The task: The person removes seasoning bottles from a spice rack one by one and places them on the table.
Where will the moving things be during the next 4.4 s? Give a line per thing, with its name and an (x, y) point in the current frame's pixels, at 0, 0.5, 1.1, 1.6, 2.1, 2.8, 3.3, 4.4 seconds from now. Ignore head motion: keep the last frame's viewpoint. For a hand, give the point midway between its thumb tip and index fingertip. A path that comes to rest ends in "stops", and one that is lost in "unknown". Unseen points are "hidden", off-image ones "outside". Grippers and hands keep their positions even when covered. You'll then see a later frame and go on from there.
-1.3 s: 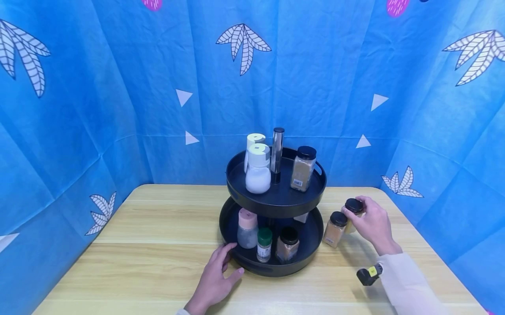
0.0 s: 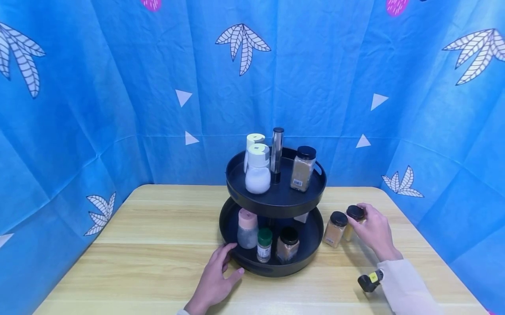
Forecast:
right hand: (352, 213) (352, 213) (353, 213) (352, 213) (354, 210) (354, 205) (334, 207) (319, 211)

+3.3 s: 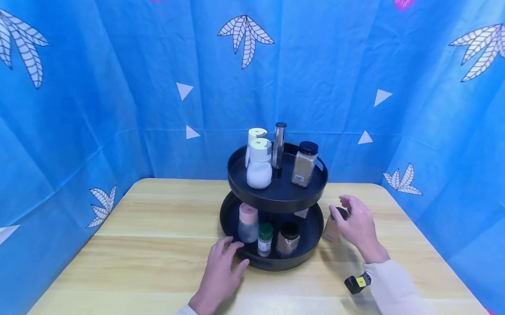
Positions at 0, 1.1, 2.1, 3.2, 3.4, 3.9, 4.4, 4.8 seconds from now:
black-lidded square jar of whitish powder: (301, 214) (301, 214) (301, 214) (309, 225) stops
left hand: (243, 254) (267, 264) (234, 240) (234, 241) (234, 241) (235, 241) (236, 243) (238, 248)
right hand: (335, 204) (320, 207) (315, 215) (301, 217) stops

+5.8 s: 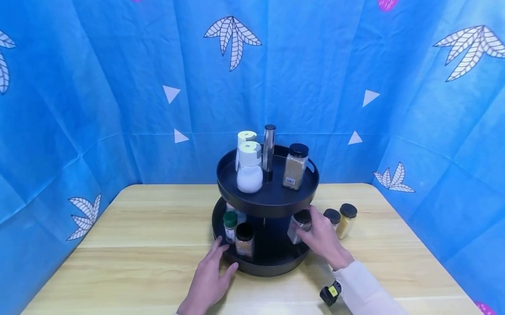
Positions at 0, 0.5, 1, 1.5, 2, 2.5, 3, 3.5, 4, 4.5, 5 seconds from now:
black-lidded square jar of whitish powder: (299, 227) (299, 225) (299, 224) (300, 223) (301, 222) (302, 221) (304, 220) (307, 220) stops
right hand: (295, 218) (295, 218) (296, 216) (297, 215) (297, 214) (299, 211) (301, 209) (303, 207) (304, 207) stops

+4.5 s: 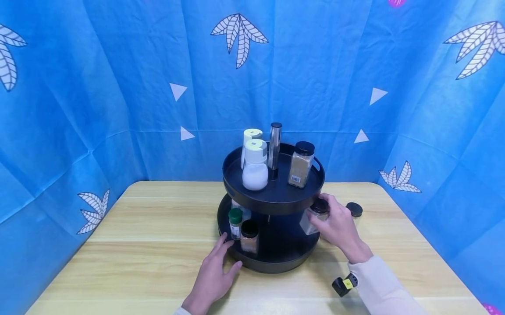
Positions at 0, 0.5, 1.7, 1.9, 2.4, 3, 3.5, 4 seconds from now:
black-lidded square jar of whitish powder: (314, 217) (315, 217) (320, 216) (320, 216) (322, 217) (326, 219) (328, 221) (331, 222)
right hand: (311, 205) (312, 205) (318, 205) (319, 205) (321, 205) (324, 206) (328, 208) (330, 208)

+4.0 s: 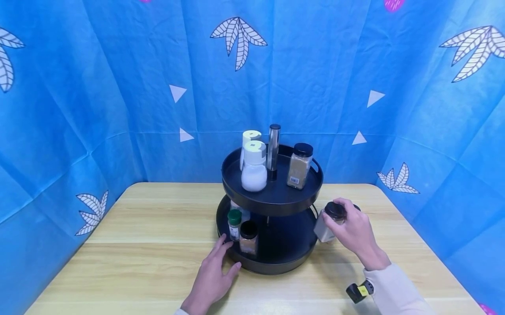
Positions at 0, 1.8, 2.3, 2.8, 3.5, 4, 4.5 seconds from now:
black-lidded square jar of whitish powder: (329, 223) (339, 228) (341, 230) (344, 232) (347, 235) stops
right hand: (328, 209) (338, 214) (341, 216) (344, 219) (346, 222) stops

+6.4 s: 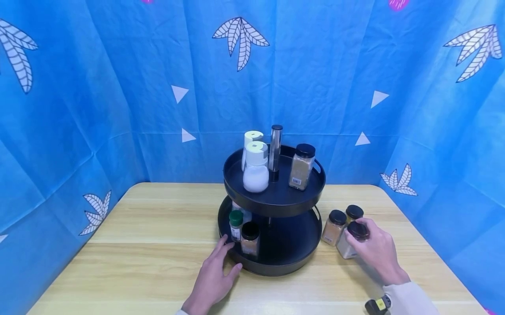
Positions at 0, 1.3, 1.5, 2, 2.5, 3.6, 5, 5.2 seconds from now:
right hand: (351, 229) (352, 224) (352, 225) (323, 240) (293, 257) (294, 261) stops

